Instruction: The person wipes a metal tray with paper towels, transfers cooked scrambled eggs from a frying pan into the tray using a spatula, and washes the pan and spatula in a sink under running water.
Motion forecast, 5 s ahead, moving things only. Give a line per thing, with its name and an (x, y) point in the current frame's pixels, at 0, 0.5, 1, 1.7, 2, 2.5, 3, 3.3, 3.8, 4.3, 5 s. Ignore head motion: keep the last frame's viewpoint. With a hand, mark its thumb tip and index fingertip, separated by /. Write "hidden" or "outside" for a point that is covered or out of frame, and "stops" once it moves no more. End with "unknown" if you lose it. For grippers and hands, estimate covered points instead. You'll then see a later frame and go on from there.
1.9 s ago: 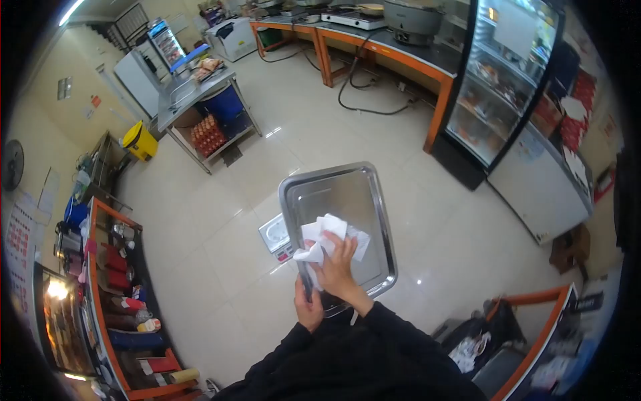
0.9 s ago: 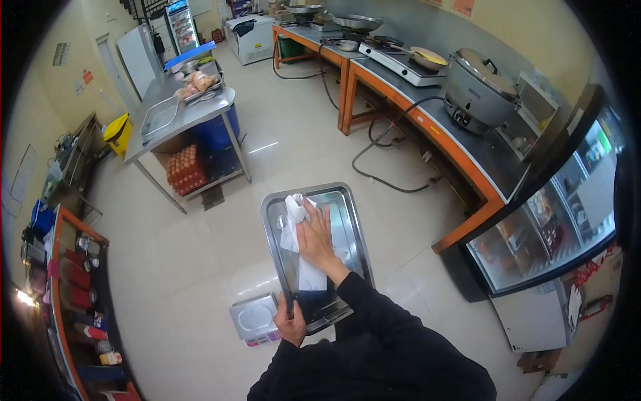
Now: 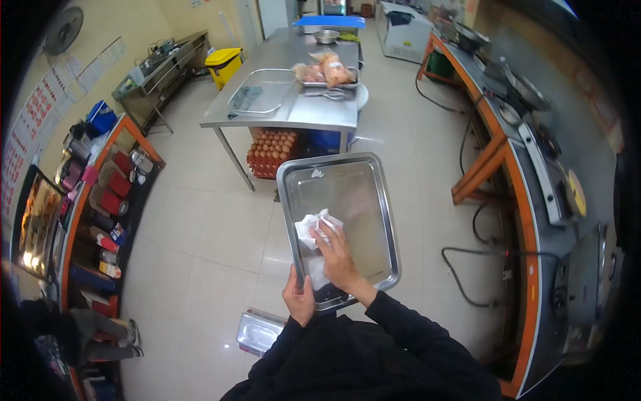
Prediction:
rectangular metal tray: (339, 229) (318, 176) (300, 167) (299, 184) (290, 177) (293, 169) (291, 168) (297, 164) (293, 162) (303, 180) (297, 192)
white paper towels: (317, 237) (303, 130) (277, 185) (308, 231) (310, 162) (261, 165) (302, 126) (297, 122) (316, 113) (265, 176) (330, 209)
left hand: (309, 278)/(294, 261) (287, 224)/(277, 204) (272, 202)/(264, 195) (266, 198)/(278, 203) (261, 191)/(270, 194) (276, 194)/(271, 190) (279, 194)/(281, 200) (280, 184)/(279, 189) (274, 182)/(275, 186) (261, 195)/(269, 199) (265, 206)/(266, 212)
right hand: (324, 250)/(317, 230) (297, 141)/(304, 128) (285, 206)/(275, 186) (328, 246)/(309, 235) (316, 168)/(307, 153) (266, 181)/(251, 158) (308, 132)/(305, 113) (291, 136)/(289, 118) (320, 122)/(317, 103) (281, 195)/(267, 187) (352, 210)/(335, 222)

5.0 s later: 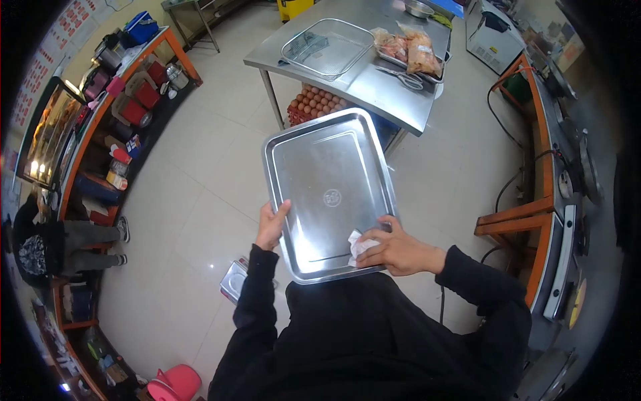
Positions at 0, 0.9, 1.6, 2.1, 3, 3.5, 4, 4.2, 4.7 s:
rectangular metal tray: (332, 196) (327, 237) (360, 219) (361, 222) (311, 175) (238, 116) (209, 78) (219, 63) (308, 73)
white paper towels: (362, 248) (364, 255) (349, 170) (388, 253) (346, 187) (248, 169) (362, 92) (366, 92) (379, 92)
wire mesh basket: (327, 47) (327, 47) (327, 47) (327, 47) (327, 47) (327, 47) (327, 48) (328, 54) (348, 25)
left hand: (290, 201)/(289, 206) (286, 241)/(289, 243) (319, 224)/(321, 217) (322, 230)/(323, 227) (282, 195)/(282, 189) (210, 135)/(211, 135) (184, 97)/(184, 99) (189, 77)/(189, 80) (282, 65)/(283, 69)
right hand: (385, 259)/(361, 266) (377, 282)/(367, 260) (364, 193)/(356, 175) (408, 275)/(397, 255) (348, 192)/(352, 165) (235, 146)/(235, 141) (341, 66)/(352, 72) (346, 73)/(348, 77) (369, 48)/(368, 47)

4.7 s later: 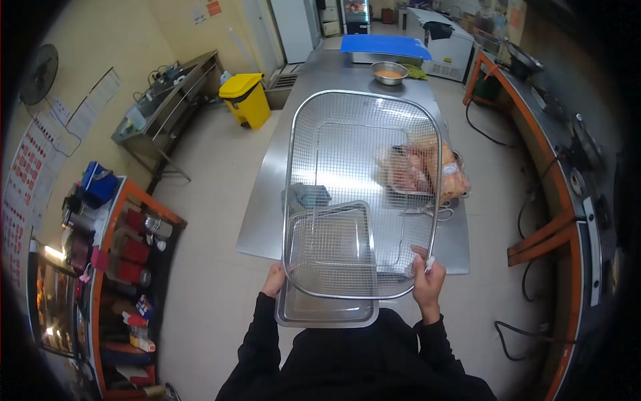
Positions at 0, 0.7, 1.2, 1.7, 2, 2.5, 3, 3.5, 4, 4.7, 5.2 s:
rectangular metal tray: (329, 265) (318, 221) stops
white paper towels: (421, 265) (379, 267) (371, 259) (388, 240) (398, 229) stops
wire mesh basket: (363, 194) (325, 219) (323, 219) (325, 206) stops
left hand: (293, 265)/(295, 263) (282, 212)/(281, 211) (278, 205)/(281, 209) (293, 198)/(283, 183) (386, 271)/(383, 253) (455, 313)/(446, 314) (588, 251)/(582, 255) unknown
right hand: (418, 256)/(414, 249) (368, 260)/(367, 257) (358, 250)/(361, 250) (380, 242)/(394, 218) (457, 314)/(473, 304) (503, 323)/(501, 321) (578, 321)/(573, 323) unknown

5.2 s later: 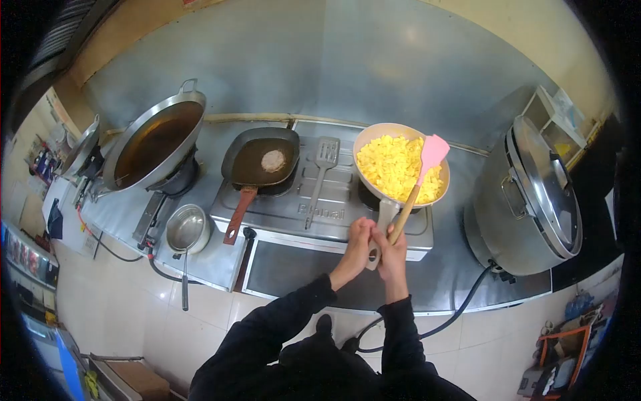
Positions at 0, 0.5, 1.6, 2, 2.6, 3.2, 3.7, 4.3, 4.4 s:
beige frying pan: (401, 164) (413, 191) hidden hidden hidden hidden hidden hidden hidden
yellow scrambled eggs: (398, 168) (413, 195) hidden hidden hidden hidden hidden hidden hidden
left hand: (361, 223)/(368, 223) (399, 251)/(401, 260) outside unknown
right hand: (377, 227)/(386, 231) (388, 270)/(400, 267) outside unknown

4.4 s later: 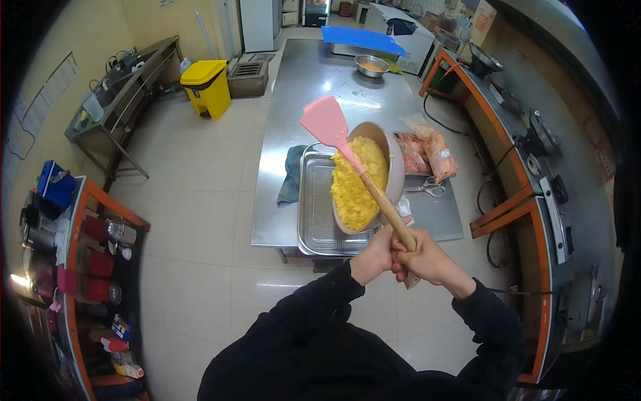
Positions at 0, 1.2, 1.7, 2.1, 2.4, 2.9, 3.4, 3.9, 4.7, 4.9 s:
beige frying pan: (367, 177) (372, 170) (377, 174) (384, 167) (366, 162) (352, 156) (430, 125) (390, 154) (354, 151) (363, 160)
pink spatula with wooden handle: (363, 174) (346, 182) (385, 178) (390, 182) (361, 200) (268, 246) (463, 242) (468, 241) (366, 202) (359, 218)
yellow scrambled eggs: (359, 183) (344, 189) (348, 211) stops
left hand: (407, 215)/(413, 237) (398, 224)/(386, 234) (405, 229)/(397, 239) (411, 231)/(400, 240) (397, 239)/(384, 249) (375, 249)/(367, 252) (438, 242)/(424, 255) (370, 248)/(365, 248) (287, 205)/(286, 194) (287, 202)/(288, 190)
right hand: (395, 259)/(403, 250) (375, 258)/(372, 254) (382, 261)/(383, 256) (386, 267)/(388, 265) (370, 279)/(371, 280) (344, 305)/(344, 290) (408, 281)/(407, 280) (456, 288)/(457, 278) (391, 255)/(387, 227) (384, 261)/(379, 236)

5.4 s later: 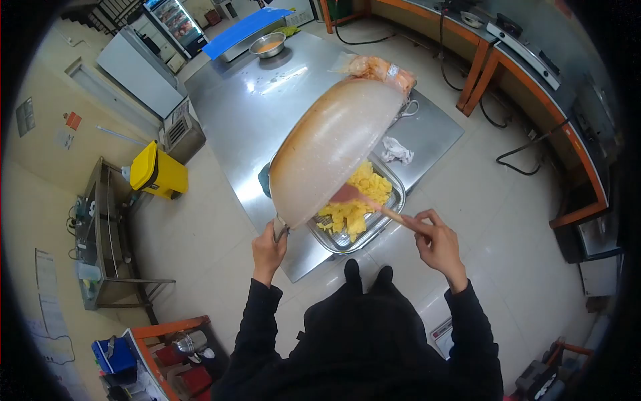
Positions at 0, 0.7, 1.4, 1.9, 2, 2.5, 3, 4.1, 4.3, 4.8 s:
beige frying pan: (335, 146) (294, 122) (239, 142) (214, 185) (214, 186) (213, 184) (219, 189) (216, 205) (216, 209) (214, 210)
pink spatula with wooden handle: (381, 209) (346, 186) (358, 177) (359, 185) (349, 189) (351, 208) (329, 180) (327, 191) (338, 146) (344, 186)
left hand: (286, 232)/(278, 220) (287, 205)/(282, 204) (276, 208)/(275, 225) (255, 229)/(256, 240) (255, 230)/(255, 241) (257, 233)/(256, 243) (258, 239)/(256, 250) (254, 254)/(255, 266) stops
right hand: (425, 235)/(407, 218) (391, 220)/(376, 198) (396, 208)/(380, 184) (409, 216)/(387, 192) (391, 211)/(367, 191) (387, 227)/(373, 210) (361, 205)/(351, 187) (362, 214)/(351, 197) (373, 173)/(364, 154) (381, 206)/(370, 190)

